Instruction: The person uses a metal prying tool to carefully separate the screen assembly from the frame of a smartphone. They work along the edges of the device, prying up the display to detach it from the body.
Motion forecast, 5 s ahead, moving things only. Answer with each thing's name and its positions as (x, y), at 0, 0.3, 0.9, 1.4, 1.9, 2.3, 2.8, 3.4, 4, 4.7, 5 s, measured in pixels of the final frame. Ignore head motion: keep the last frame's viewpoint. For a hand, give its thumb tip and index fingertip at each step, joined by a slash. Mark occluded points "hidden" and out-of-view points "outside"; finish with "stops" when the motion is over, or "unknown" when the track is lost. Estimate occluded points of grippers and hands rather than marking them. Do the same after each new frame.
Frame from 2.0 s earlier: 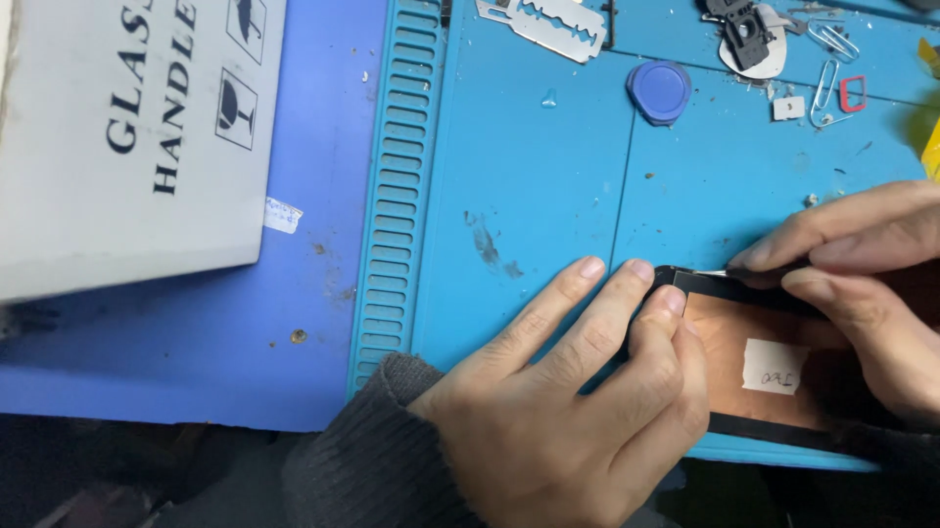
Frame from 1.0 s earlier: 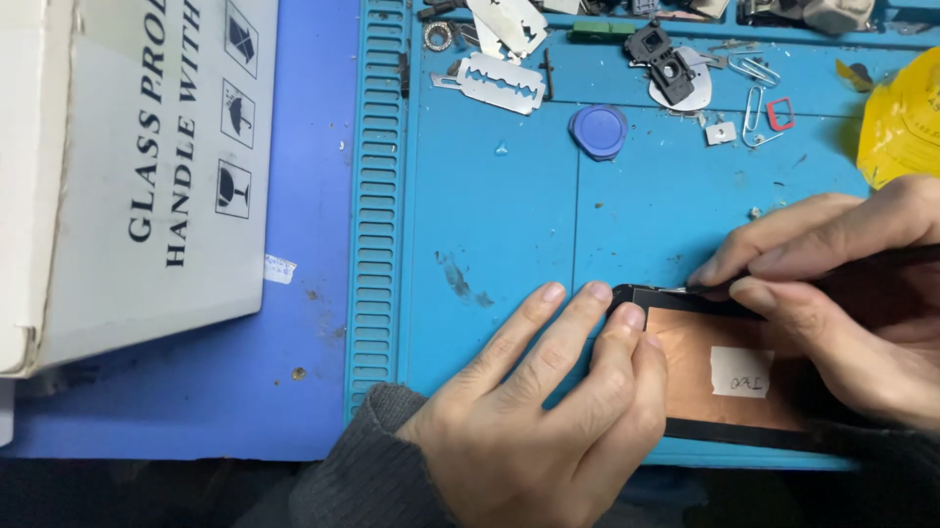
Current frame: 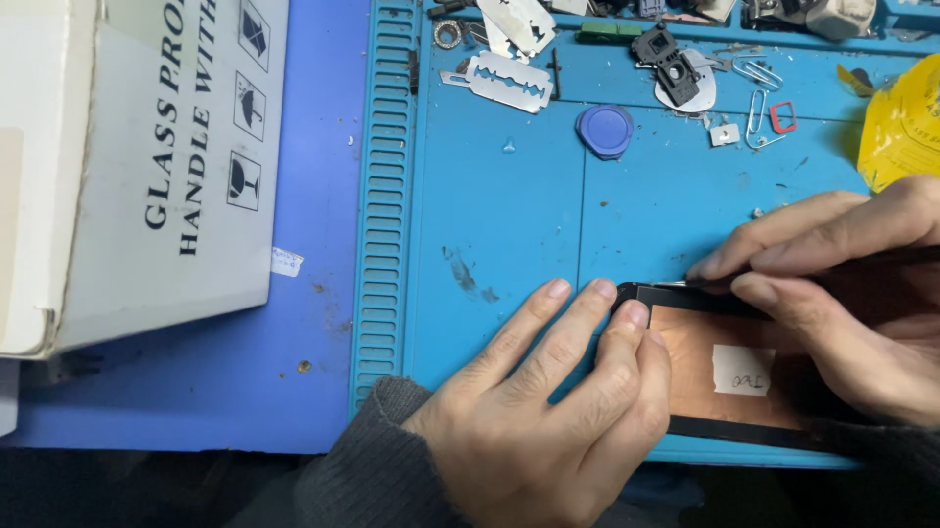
black curved metal tweezers: (808, 274) (784, 276) (769, 279) (766, 286) (759, 285) (758, 286) (771, 287) (794, 284) (772, 283) (750, 279) (751, 280)
left hand: (635, 383)/(658, 349) (628, 386)/(654, 351) (619, 390)/(644, 349) (618, 390)/(643, 348) (612, 391)/(639, 350) (615, 364)/(637, 350) (607, 425)/(640, 364) (616, 421)/(647, 359) (605, 422)/(638, 361) stops
right hand: (740, 271)/(754, 273) (747, 268)/(717, 281) (742, 273)/(716, 282) (726, 279)/(705, 281) (722, 277)/(699, 278) (724, 282)/(704, 276) (721, 278)/(695, 287) (725, 279)/(732, 293) (717, 273)/(699, 289) (737, 277)/(731, 285) (745, 282)/(746, 280)

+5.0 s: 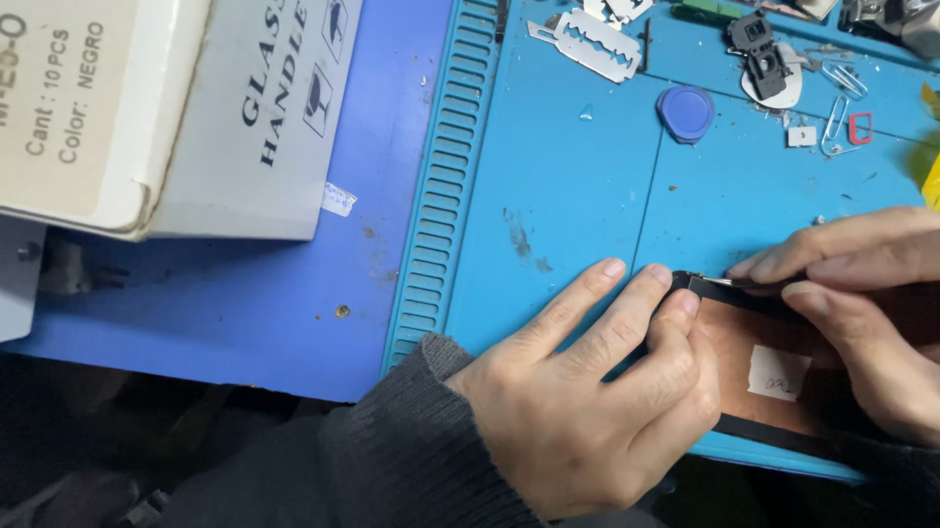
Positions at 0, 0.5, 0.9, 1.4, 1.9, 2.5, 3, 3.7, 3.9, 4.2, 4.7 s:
right hand: (804, 282)/(805, 279) (776, 271)/(759, 278) (795, 276)/(785, 286) (801, 276)/(805, 272) (787, 268)/(763, 283) (796, 269)/(790, 277) (770, 276)/(755, 281) (782, 277)/(766, 286) (786, 276)/(766, 280) (770, 277)/(754, 274) (790, 278)/(773, 290)

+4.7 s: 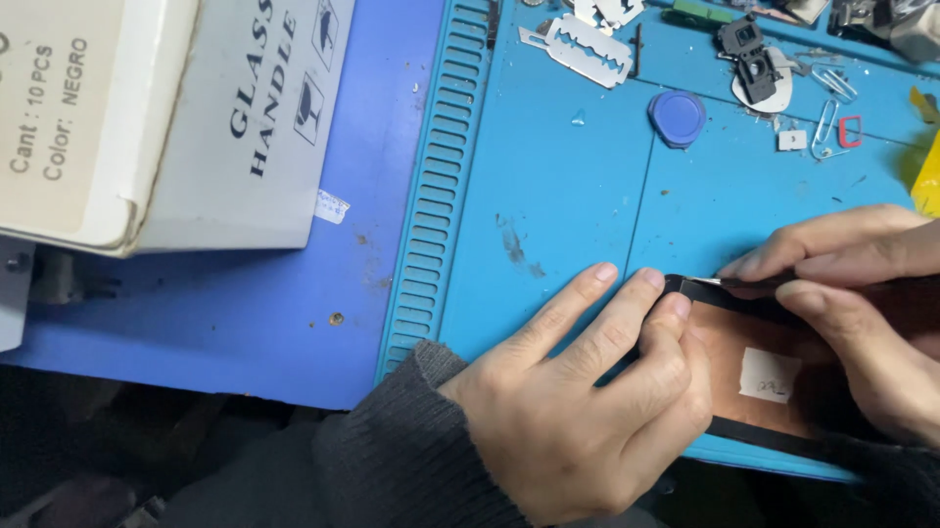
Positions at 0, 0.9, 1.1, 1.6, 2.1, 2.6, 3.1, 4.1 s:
right hand: (792, 275)/(774, 288) (765, 276)/(743, 271) (783, 278)/(769, 289) (775, 274)/(753, 279) (790, 271)/(777, 289) (775, 276)/(751, 272) (794, 272)/(797, 281) (785, 272)/(780, 286)

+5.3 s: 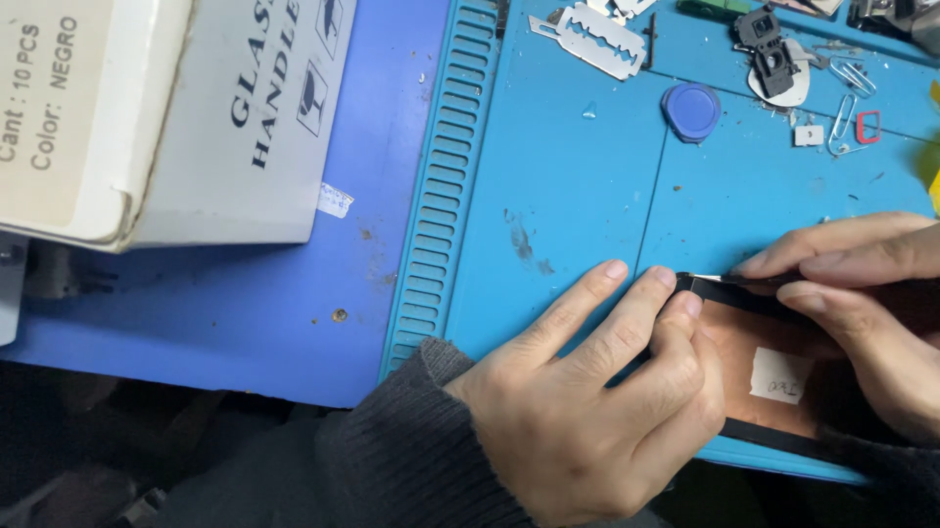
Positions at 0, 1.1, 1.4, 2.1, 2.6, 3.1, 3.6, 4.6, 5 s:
phone screen assembly with copper backing: (797, 375) (797, 375) (797, 375) (797, 375) (797, 375) (797, 375) (797, 375) (797, 375) (748, 354)
black curved metal tweezers: (814, 280) (808, 289) (806, 288) (806, 265) (861, 249) outside outside outside outside
left hand: (689, 391)/(705, 345) (686, 381)/(699, 345) (685, 389)/(700, 348) (678, 389)/(696, 344) outside/(716, 368) outside outside outside (935, 499)/(855, 297)
right hand: (794, 280)/(803, 282) (767, 284)/(749, 275) (769, 280)/(754, 282) (793, 270)/(791, 269) (861, 251)/(860, 238) outside outside outside outside

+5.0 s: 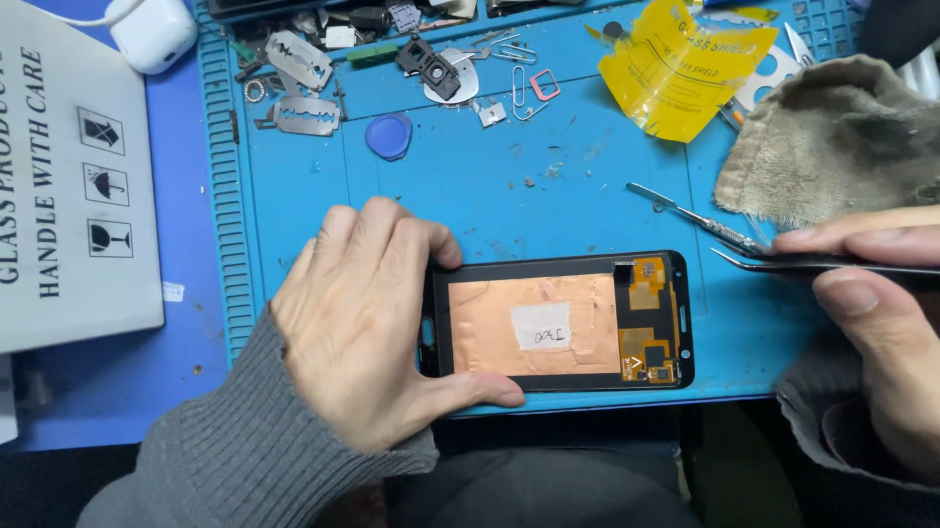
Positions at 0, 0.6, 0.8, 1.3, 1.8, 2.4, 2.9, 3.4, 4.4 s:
black curved metal tweezers: (840, 264) (834, 261) (813, 265) (783, 271) (779, 278) (785, 281) (833, 276) (939, 328) outside
left hand: (534, 399)/(439, 264) (542, 403)/(459, 257) (543, 395)/(470, 256) (533, 385)/(479, 266) (530, 386)/(482, 269) (534, 386)/(481, 264) (524, 422)/(465, 270) (509, 459)/(462, 270) (490, 432)/(433, 247)
right hand: (840, 273)/(855, 239) (814, 251)/(838, 232) (783, 252)/(777, 260) (751, 260)/(742, 267) (743, 266)/(738, 276) (737, 261)/(732, 280) (825, 260)/(835, 251) (798, 314)/(841, 298) (825, 249)/(859, 248)

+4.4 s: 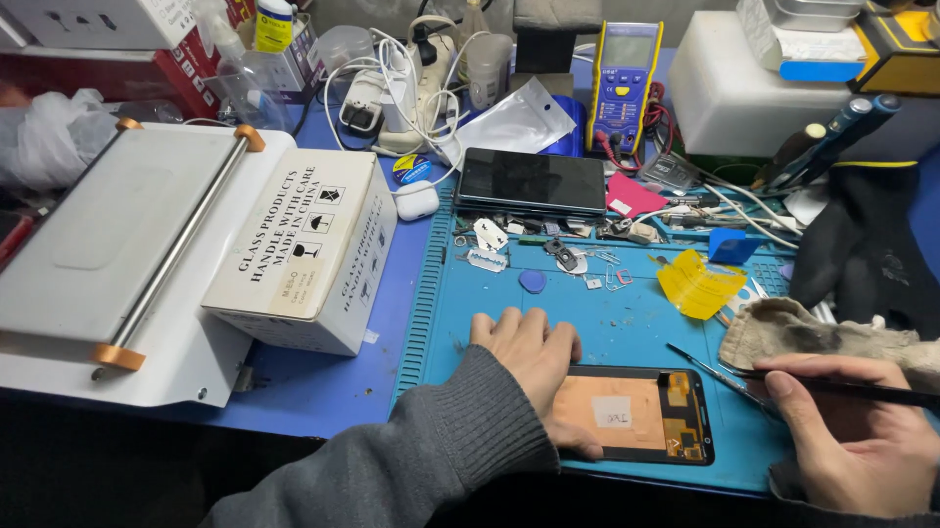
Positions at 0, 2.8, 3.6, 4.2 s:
phone screen assembly with copper backing: (620, 414) (599, 505) stops
black curved metal tweezers: (844, 387) (768, 466) (715, 471) (724, 475)
left hand: (602, 461)/(563, 355) (591, 487)/(612, 465) stops
right hand: (774, 367)/(788, 367) (758, 469)/(747, 445) (717, 479)/(722, 471) (725, 475)/(731, 474)

